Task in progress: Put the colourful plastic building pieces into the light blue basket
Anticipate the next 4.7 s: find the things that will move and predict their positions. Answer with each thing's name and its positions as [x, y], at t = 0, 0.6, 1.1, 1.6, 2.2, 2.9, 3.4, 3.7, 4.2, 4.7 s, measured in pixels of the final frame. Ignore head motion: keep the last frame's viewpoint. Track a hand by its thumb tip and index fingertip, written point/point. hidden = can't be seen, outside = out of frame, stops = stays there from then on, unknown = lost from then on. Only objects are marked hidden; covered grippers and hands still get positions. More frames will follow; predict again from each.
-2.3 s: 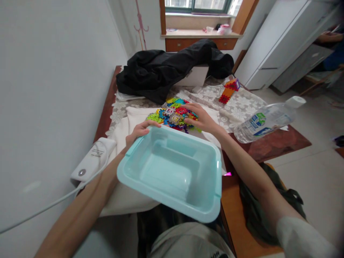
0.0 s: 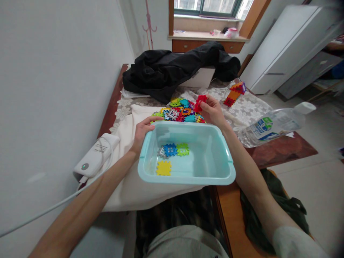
red window piece: [200, 103] [188, 150] stops
orange open frame piece: hidden hidden [190, 108] [191, 166] [191, 168] stops
teal square piece: hidden [188, 118] [188, 118] [188, 118] [196, 112] [196, 156] stops
purple window piece: hidden hidden hidden hidden hidden [185, 116] [188, 112] [195, 125] [178, 165] [177, 165]
right hand: [199, 106]/[197, 106] [184, 123]/[181, 117] [193, 109]/[191, 107] [184, 121]/[182, 113] [193, 108]/[197, 107] [184, 120]/[182, 114] [190, 108]/[190, 109] [201, 106]/[195, 109] [188, 117]/[186, 115] [202, 100]/[198, 105]

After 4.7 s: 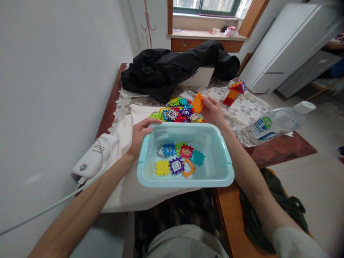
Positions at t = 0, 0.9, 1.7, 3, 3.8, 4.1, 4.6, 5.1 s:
purple window piece: [176, 166] [177, 173] [177, 174] [177, 174] [180, 171] stops
solid orange square piece: [198, 103] [175, 166] [175, 166] [175, 166] [173, 167] stops
grey piece with white window: hidden [195, 113] [198, 111] [206, 105] [190, 161] [192, 164] stops
red square piece: hidden hidden hidden [202, 107] [197, 155] stops
purple window piece: hidden hidden hidden [185, 112] [185, 112] [186, 114] [194, 106] [180, 149]
right hand: [201, 99]/[198, 105] [190, 115]/[187, 111] [190, 113]/[188, 109] [205, 97]/[200, 96] [193, 105]/[188, 103] [185, 121]/[182, 116] [197, 101]/[195, 104] [190, 108]/[188, 110]

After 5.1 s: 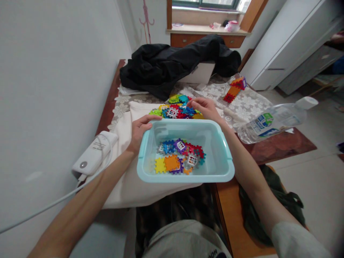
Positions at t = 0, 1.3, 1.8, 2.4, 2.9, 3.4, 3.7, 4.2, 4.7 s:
red window piece: hidden [182, 152] [177, 158] [177, 158] [177, 159] [176, 159] [176, 160] hidden hidden
red window piece: hidden hidden [188, 111] [199, 101] [185, 147] stops
blue window piece: hidden hidden hidden [188, 113] [188, 113] [189, 112] [203, 104] [176, 156] [176, 157]
right hand: [190, 104]/[188, 107] [196, 101]/[191, 109] [185, 116]/[184, 112] [202, 95]/[204, 99] [184, 117]/[182, 110] [188, 109]/[191, 107] [203, 97]/[202, 100] [183, 121]/[181, 116] [189, 105]/[192, 105]

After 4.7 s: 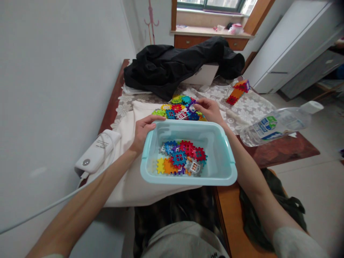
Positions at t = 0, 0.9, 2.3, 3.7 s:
purple arched window piece: [192, 108] [182, 165] stops
grey piece with white window: [182, 115] [182, 115] [190, 153] [191, 153]
right hand: [193, 106]/[195, 106] [186, 118]/[185, 119] [186, 122]/[183, 115] [185, 120]/[184, 118]

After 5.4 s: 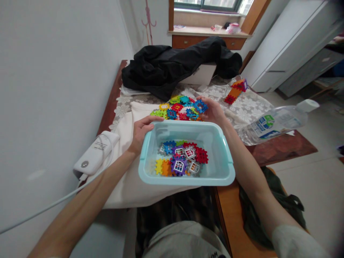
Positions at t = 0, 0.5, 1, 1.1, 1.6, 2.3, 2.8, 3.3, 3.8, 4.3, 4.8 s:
blue window piece: hidden [191, 157] [188, 167] [190, 167] [190, 168] [190, 168] [189, 170] [188, 169] stops
dark blue square piece: hidden hidden hidden hidden [190, 109] [208, 96] [188, 162] [196, 170] stops
lime green window piece: [192, 113] [192, 113] hidden hidden hidden [206, 107] [189, 147] [189, 148] [188, 148] [185, 146] [184, 146]
orange window piece: hidden hidden hidden hidden hidden [194, 113] [194, 113] [193, 115] [194, 106] [206, 167] [203, 168]

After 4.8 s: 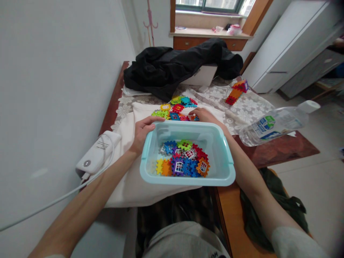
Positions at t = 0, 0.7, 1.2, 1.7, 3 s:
solid orange square piece: hidden [195, 118] [181, 150] stops
teal triangular piece: hidden [202, 117] [202, 131] [198, 144] [198, 144]

